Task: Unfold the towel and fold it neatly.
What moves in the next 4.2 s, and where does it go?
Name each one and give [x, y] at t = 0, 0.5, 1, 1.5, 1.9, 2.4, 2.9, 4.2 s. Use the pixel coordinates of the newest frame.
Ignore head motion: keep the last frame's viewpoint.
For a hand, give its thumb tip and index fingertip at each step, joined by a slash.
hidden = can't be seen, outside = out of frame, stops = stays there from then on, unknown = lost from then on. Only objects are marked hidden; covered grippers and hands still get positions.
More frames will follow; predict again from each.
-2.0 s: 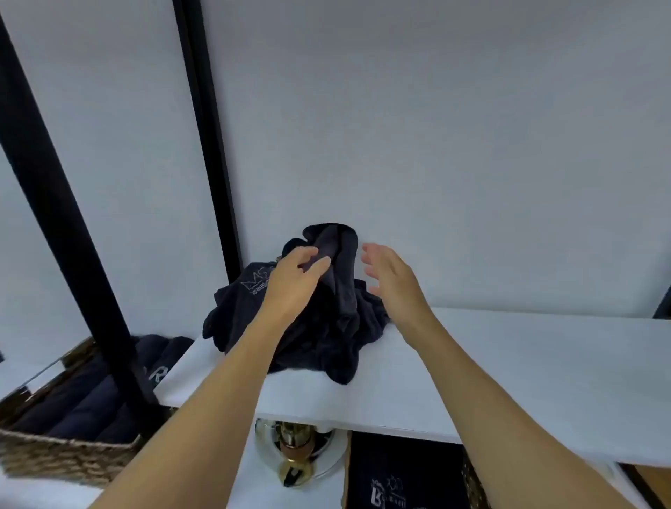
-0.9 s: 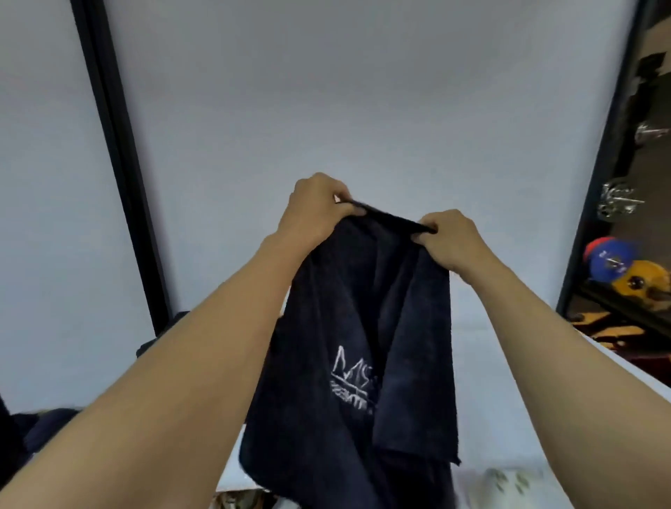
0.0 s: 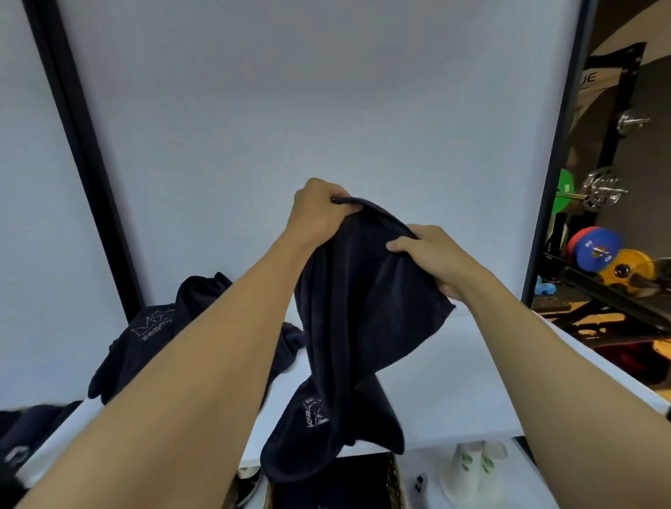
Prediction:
dark navy towel with white logo: [354, 320] [362, 328] [340, 315] [341, 239] [347, 153] [353, 344] [364, 377] [361, 380]
left hand: [356, 203]/[355, 210] [372, 200]/[365, 205] [281, 232]/[286, 227] [271, 157]/[263, 148] [250, 51]/[248, 47] [265, 292]/[274, 283] [299, 305]/[297, 321] [298, 400]/[296, 400]
right hand: [390, 246]/[385, 248] [372, 283]/[369, 268] [455, 261]/[449, 272] [409, 140]/[402, 119] [464, 43]/[452, 10] [455, 256]/[451, 253] [433, 308]/[428, 301] [454, 386]/[450, 392]

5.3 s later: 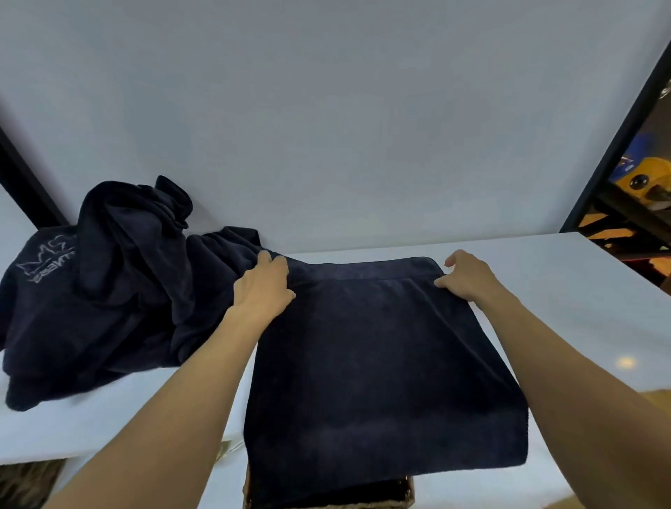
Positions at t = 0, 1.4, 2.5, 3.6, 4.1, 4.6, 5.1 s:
dark navy towel with white logo: [377, 373] [365, 350] [387, 243] [393, 319] [378, 314] [395, 317] [389, 339]
left hand: [291, 290]/[281, 275] [283, 238]/[273, 236] [239, 83]/[241, 73] [281, 269]/[284, 264] [359, 271]/[348, 251] [324, 330]/[333, 317] [328, 304]/[343, 275]
right hand: [441, 284]/[450, 273] [416, 248]/[419, 249] [553, 121]/[538, 119] [522, 278]/[515, 259] [395, 278]/[395, 261] [441, 296]/[461, 297] [419, 369]/[436, 366]

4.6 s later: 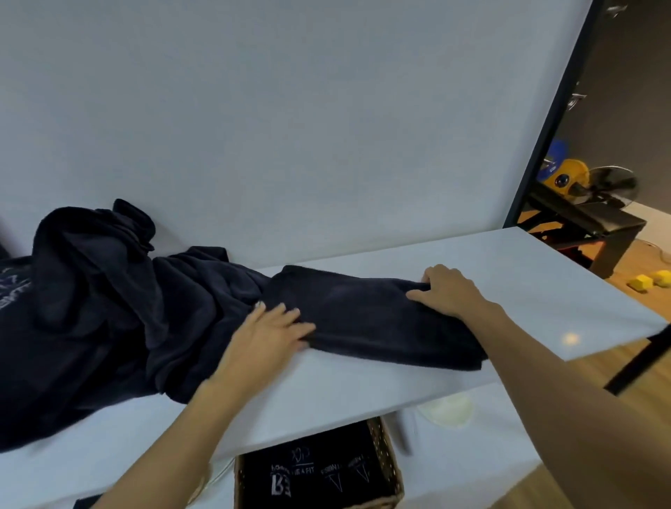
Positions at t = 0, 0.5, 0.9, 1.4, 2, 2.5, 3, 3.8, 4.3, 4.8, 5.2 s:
dark navy towel with white logo: [369, 318] [366, 335] [353, 339] [353, 342] [349, 328] [353, 326] [353, 323] [349, 323] [350, 315] [354, 305] [347, 286]
left hand: [304, 338]/[310, 325] [305, 313]/[316, 283] [386, 474]/[369, 396] [308, 407]/[317, 400] [311, 366]/[304, 355] [334, 387]/[326, 364] [321, 338]/[318, 345] [322, 328]/[311, 343] [329, 318]/[319, 323] [333, 315]/[328, 297] [328, 265]/[304, 262]
right hand: [408, 294]/[426, 293] [397, 363]/[411, 358] [407, 375]/[396, 370] [408, 393]/[407, 388] [399, 350]/[393, 340] [392, 368]/[396, 361] [387, 354]/[386, 344] [382, 338]/[375, 317] [373, 334]/[371, 305] [377, 286]/[379, 284] [364, 307]/[372, 280]

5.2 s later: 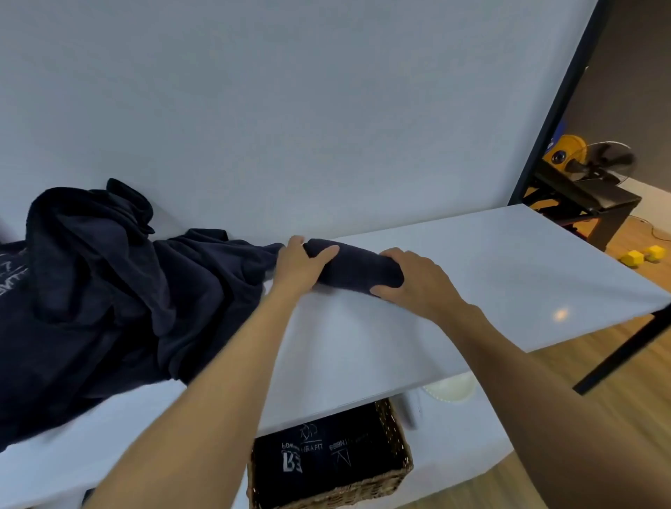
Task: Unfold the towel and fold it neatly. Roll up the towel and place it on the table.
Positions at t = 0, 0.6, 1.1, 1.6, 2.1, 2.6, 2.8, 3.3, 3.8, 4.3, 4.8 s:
dark navy towel with white logo: [353, 267] [462, 232] [464, 227] [464, 233] stops
dark navy towel with white logo: [92, 257] [92, 257] [92, 257] [92, 257] [61, 234] [89, 278] [80, 283] [206, 207] [376, 178] [405, 205] [281, 171]
left hand: [336, 245]/[309, 242] [466, 247]/[444, 226] [471, 243]/[450, 232] [336, 247]/[335, 247] [123, 297]/[119, 253] [78, 233]/[78, 227] [44, 128]/[43, 122] outside outside outside outside
right hand: [374, 287]/[381, 260] [478, 231]/[486, 234] [485, 228]/[503, 237] [335, 218]/[333, 202] [110, 307]/[108, 259] [27, 277]/[68, 232] [54, 179]/[47, 129] outside outside outside [410, 126]/[402, 133]

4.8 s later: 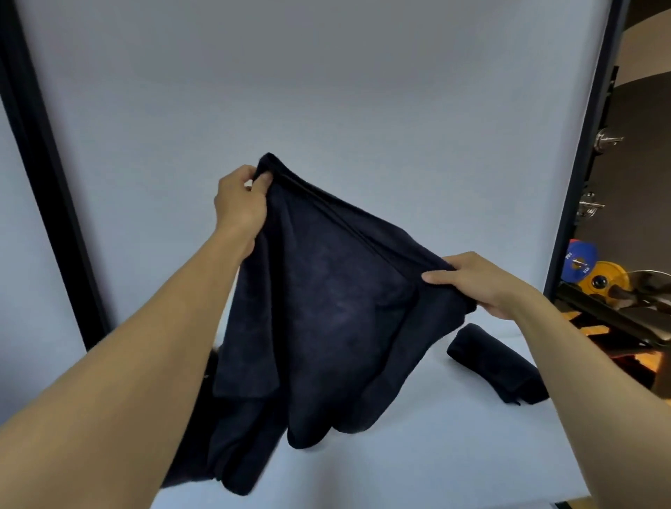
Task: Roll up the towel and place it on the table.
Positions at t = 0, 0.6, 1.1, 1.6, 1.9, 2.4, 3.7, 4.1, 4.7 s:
dark navy towel with white logo: [330, 304] [340, 317] [357, 316] [362, 319] [358, 320] [361, 279] [364, 260] [377, 427] [375, 422]
left hand: [269, 171]/[274, 184] [356, 220]/[343, 215] [272, 262]/[276, 263] [263, 291]/[258, 279] [267, 267]/[264, 267] [266, 207]/[265, 196] [277, 194]/[273, 191] [265, 422]/[266, 418] [336, 375]/[330, 360]
right hand: [423, 279]/[418, 282] [372, 196]/[370, 202] [446, 215]/[440, 216] [449, 223]/[446, 225] [452, 221]/[446, 223] [454, 183]/[455, 187] [480, 185]/[477, 178] [518, 374]/[505, 376] [406, 374]/[406, 360]

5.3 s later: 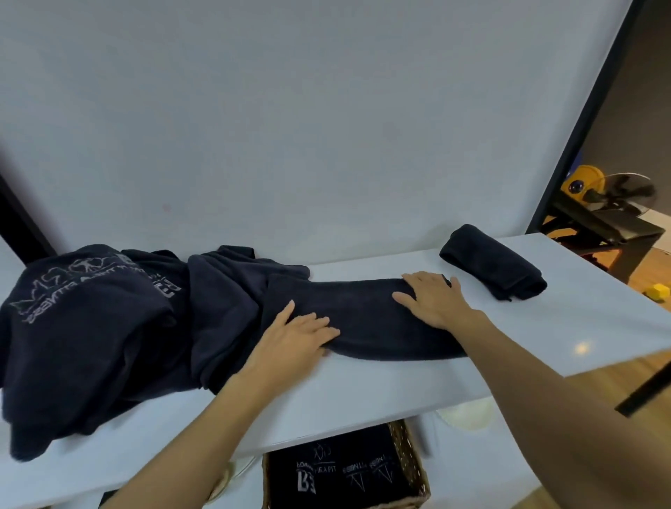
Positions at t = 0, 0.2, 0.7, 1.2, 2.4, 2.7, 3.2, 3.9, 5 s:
dark navy towel with white logo: [365, 318] [381, 318] [389, 352] [388, 355] [382, 340] [377, 343] [374, 338] [373, 326] [374, 303]
left hand: [325, 352]/[331, 334] [299, 295]/[321, 275] [320, 283]/[325, 264] [397, 285]/[387, 266] [357, 361]/[358, 368] [364, 363]/[361, 365] [372, 415]/[350, 391] [365, 384]/[346, 349] [366, 297]/[358, 298]
right hand: [397, 291]/[403, 276] [427, 316]/[451, 321] [429, 360]/[437, 345] [422, 361]/[424, 323] [454, 368]/[457, 378] [436, 372]/[427, 364] [405, 382]/[393, 371] [402, 361]/[394, 345] [396, 314]/[392, 293]

